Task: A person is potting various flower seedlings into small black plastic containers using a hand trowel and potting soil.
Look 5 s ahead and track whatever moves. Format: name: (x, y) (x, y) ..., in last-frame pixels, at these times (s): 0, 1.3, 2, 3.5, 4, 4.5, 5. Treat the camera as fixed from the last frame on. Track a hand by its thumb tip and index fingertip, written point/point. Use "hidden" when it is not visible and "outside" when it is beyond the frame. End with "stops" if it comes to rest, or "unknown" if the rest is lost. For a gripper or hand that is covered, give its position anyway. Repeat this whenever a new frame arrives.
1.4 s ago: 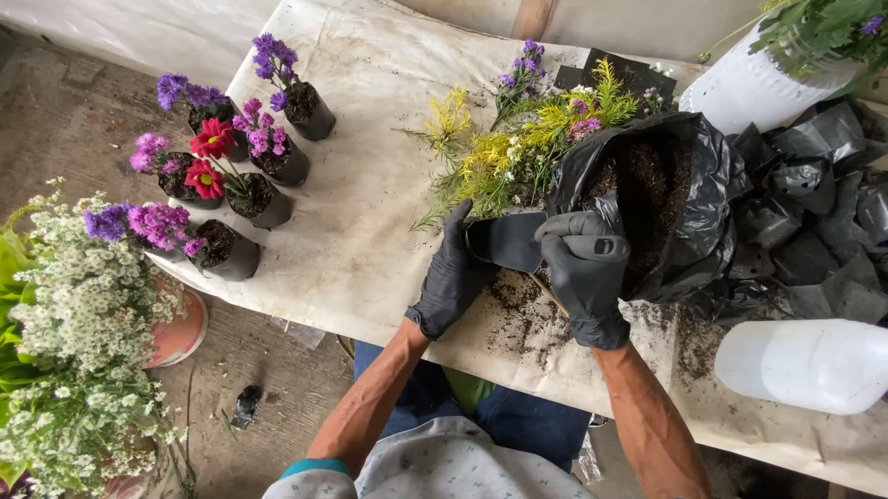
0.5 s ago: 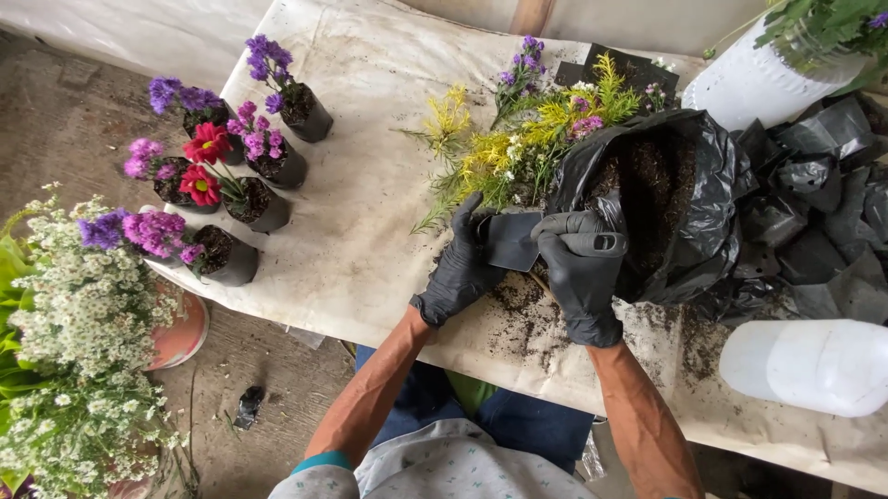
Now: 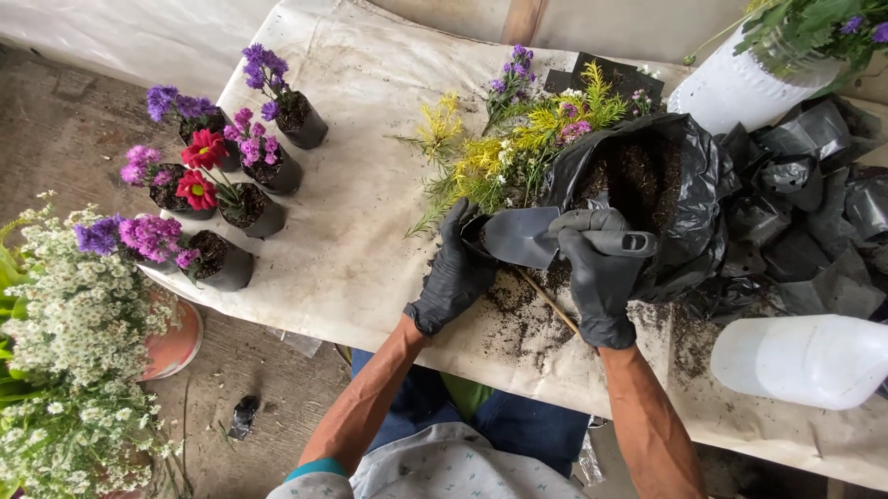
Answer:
gray hand trowel: (547, 238) (534, 239) (541, 240) (535, 234) (544, 236) (586, 249) (567, 263)
left hand: (509, 250)/(468, 188) (498, 235)/(473, 205) (505, 261)/(468, 194) (507, 260)/(459, 191) (497, 266)/(462, 194) (491, 231)/(490, 208) (489, 230)/(479, 232)
right hand: (552, 229)/(547, 221) (537, 234)/(532, 229) (554, 232)/(543, 228) (538, 226)/(535, 216) (558, 228)/(555, 217) (594, 240)/(595, 236) (576, 251)/(580, 254)

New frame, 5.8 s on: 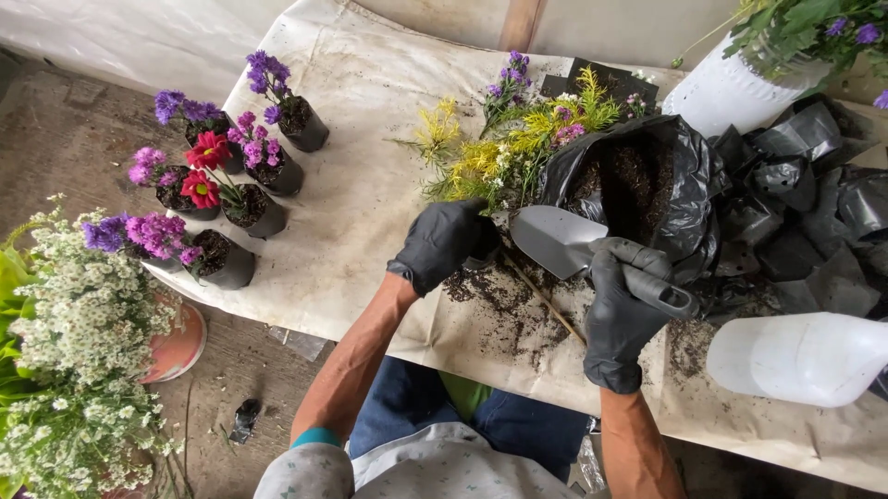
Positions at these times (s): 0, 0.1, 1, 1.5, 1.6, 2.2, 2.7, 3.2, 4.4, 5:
gray hand trowel: (583, 251) (586, 251) (522, 276) (506, 266) (508, 264) (519, 272) (693, 244) (700, 219) (686, 251) (562, 270)
left hand: (477, 231)/(484, 215) (479, 231)/(484, 218) (476, 225)/(467, 232) (465, 235)/(461, 233) (464, 235)/(461, 233) (478, 222)/(479, 215) (493, 252)/(496, 246) (492, 251)/(495, 238) (457, 250)/(451, 209) (457, 259)/(458, 221)
right hand: (583, 250)/(590, 248) (594, 254)/(598, 251) (533, 264)/(533, 271) (509, 270)/(510, 280) (510, 265)/(510, 272) (522, 261)/(524, 278) (711, 247)/(716, 253) (703, 218)/(698, 212) (703, 259)/(707, 256) (575, 259)/(586, 254)

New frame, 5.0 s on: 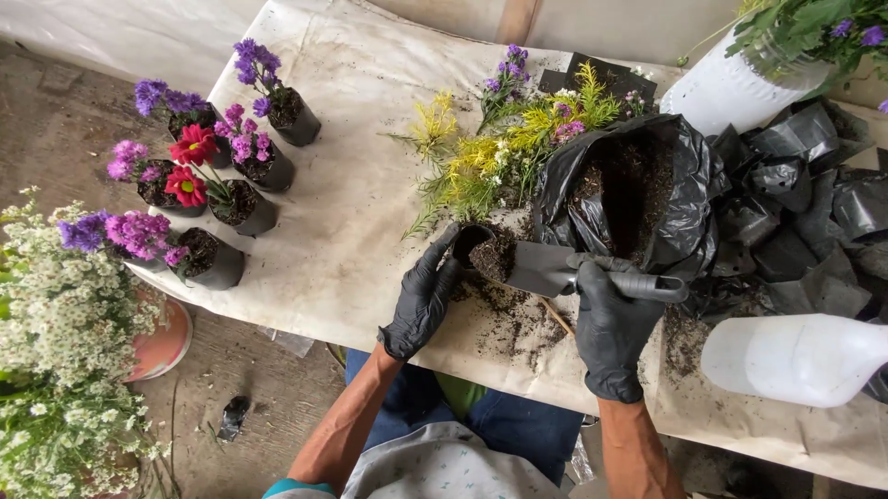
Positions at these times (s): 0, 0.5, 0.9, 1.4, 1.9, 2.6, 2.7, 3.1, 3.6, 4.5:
gray hand trowel: (566, 273) (550, 264) (533, 267) (515, 268) (529, 270) (682, 253) (675, 255) (664, 243) (686, 245) (568, 265)
left hand: (460, 261)/(461, 223) (459, 263)/(457, 227) (478, 274)/(453, 210) (472, 273)/(443, 212) (482, 275)/(458, 214) (488, 271)/(494, 257) (488, 268)/(492, 262) (495, 267)/(503, 257) (494, 269)/(498, 249) (473, 274)/(439, 215)
right hand: (580, 263)/(591, 257) (558, 265)/(566, 260) (542, 259)/(543, 259) (523, 264)/(520, 267) (535, 259)/(533, 268) (680, 226)/(662, 230) (674, 226)/(661, 237) (666, 235)/(670, 235) (687, 245)/(699, 260) (576, 247)/(588, 247)

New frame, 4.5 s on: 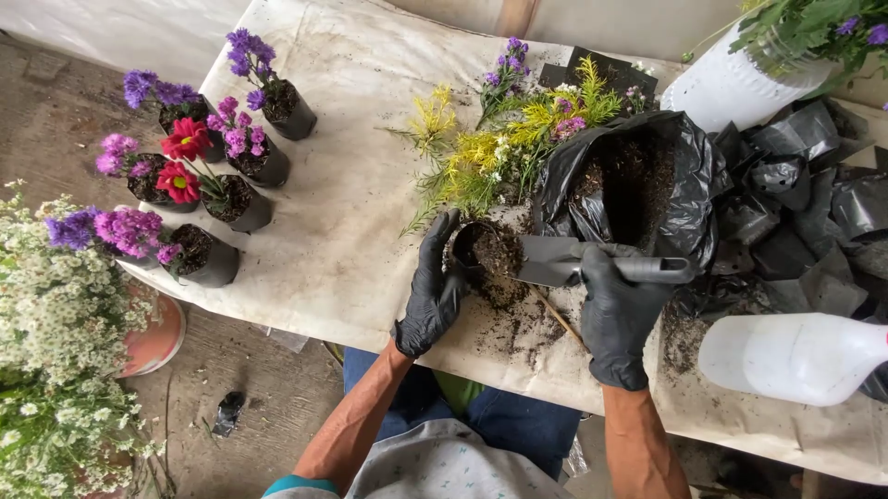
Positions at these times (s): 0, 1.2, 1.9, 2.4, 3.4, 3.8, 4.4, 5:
gray hand trowel: (570, 263) (554, 273) (535, 272) (541, 267) (543, 258) (534, 259) (547, 253) (564, 246)
left hand: (473, 271)/(439, 211) (481, 267)/(452, 207) (486, 271)/(452, 205) (493, 271)/(452, 205) (490, 270)/(455, 204) (497, 272)/(459, 204) (494, 269)/(456, 205) (489, 268)/(458, 200)
right hand: (579, 245)/(590, 245) (571, 261)/(575, 261) (542, 266)/(542, 268) (554, 258)/(548, 266) (557, 247)/(555, 251) (543, 247)/(541, 254) (557, 242)/(559, 244) (577, 239)/(581, 240)

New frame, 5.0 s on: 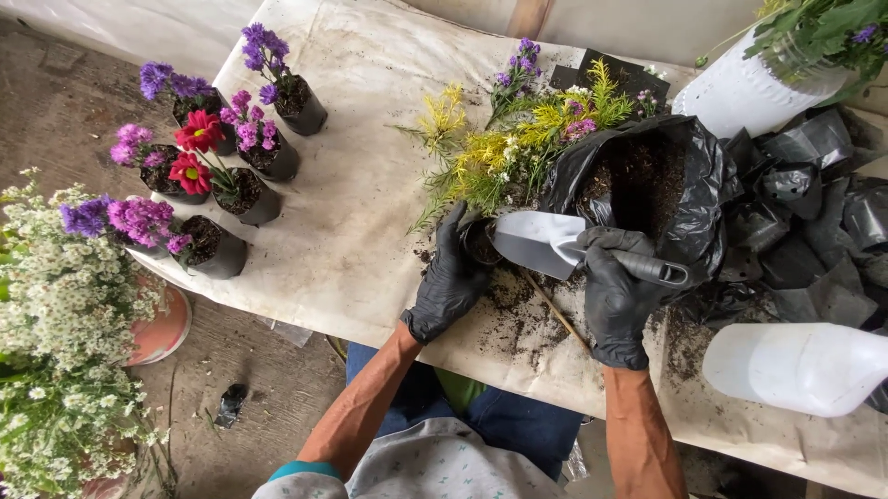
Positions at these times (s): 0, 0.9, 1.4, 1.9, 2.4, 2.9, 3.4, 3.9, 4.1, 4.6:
gray hand trowel: (573, 248) (564, 254) (576, 251) (597, 259) (692, 256) (685, 249) (716, 266) (606, 272) (590, 266) (574, 264)
small black plastic pot: (480, 243) (481, 243) (484, 243) (487, 245) (498, 247) (500, 247) (492, 248) stops
left hand: (497, 268)/(468, 199) (496, 272)/(474, 202) (517, 272)/(475, 204) (504, 264)/(476, 204) (514, 271)/(500, 252) (512, 269)/(501, 243) (507, 274)/(480, 215) (490, 262)/(485, 216) (482, 257)/(493, 221) (474, 249)/(478, 214)
right hand: (587, 241)/(590, 242) (581, 249)/(585, 246) (594, 249)/(593, 243) (615, 256)/(626, 251) (681, 240)/(679, 239) (698, 254)/(714, 262) (746, 279)/(751, 275) (618, 258)/(630, 260) (598, 251)/(609, 249) (568, 260)/(576, 257)

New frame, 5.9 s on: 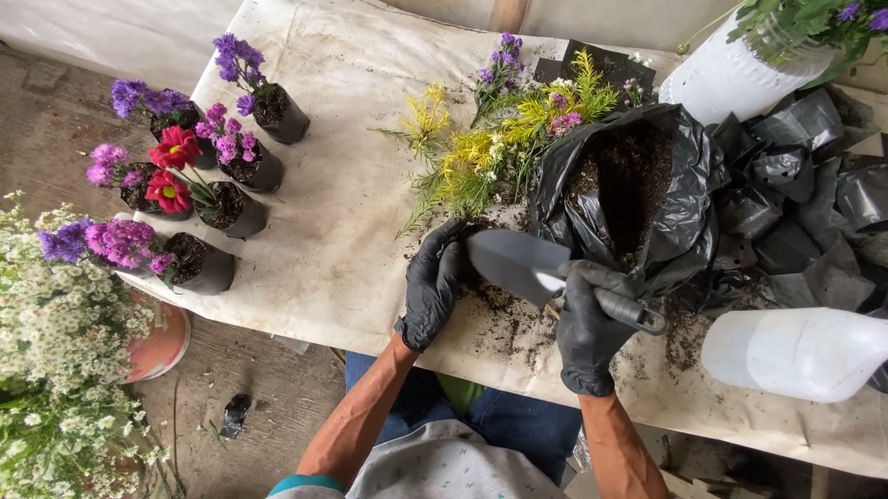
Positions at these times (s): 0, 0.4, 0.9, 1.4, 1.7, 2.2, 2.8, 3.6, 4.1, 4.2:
gray hand trowel: (556, 277) (690, 252) (674, 248) (696, 254) (600, 266) (557, 273) (563, 287) (584, 309) (555, 285) (539, 285)
left hand: (458, 245)/(463, 221) (475, 240)/(472, 209) (491, 240)/(482, 199) (479, 233)/(480, 209) (450, 230)/(464, 213) (452, 234)/(472, 223) (458, 234)/(477, 221) (485, 258)/(468, 212) (466, 245)/(468, 213) (462, 243)/(467, 212)
right hand: (566, 267)/(569, 274) (709, 284)/(712, 268) (683, 252)/(694, 257) (716, 259)/(730, 284) (617, 251)/(627, 255) (553, 271)/(563, 271) (575, 283)/(580, 294) (607, 316)/(616, 315) (554, 287)/(555, 293) (532, 297)/(536, 304)

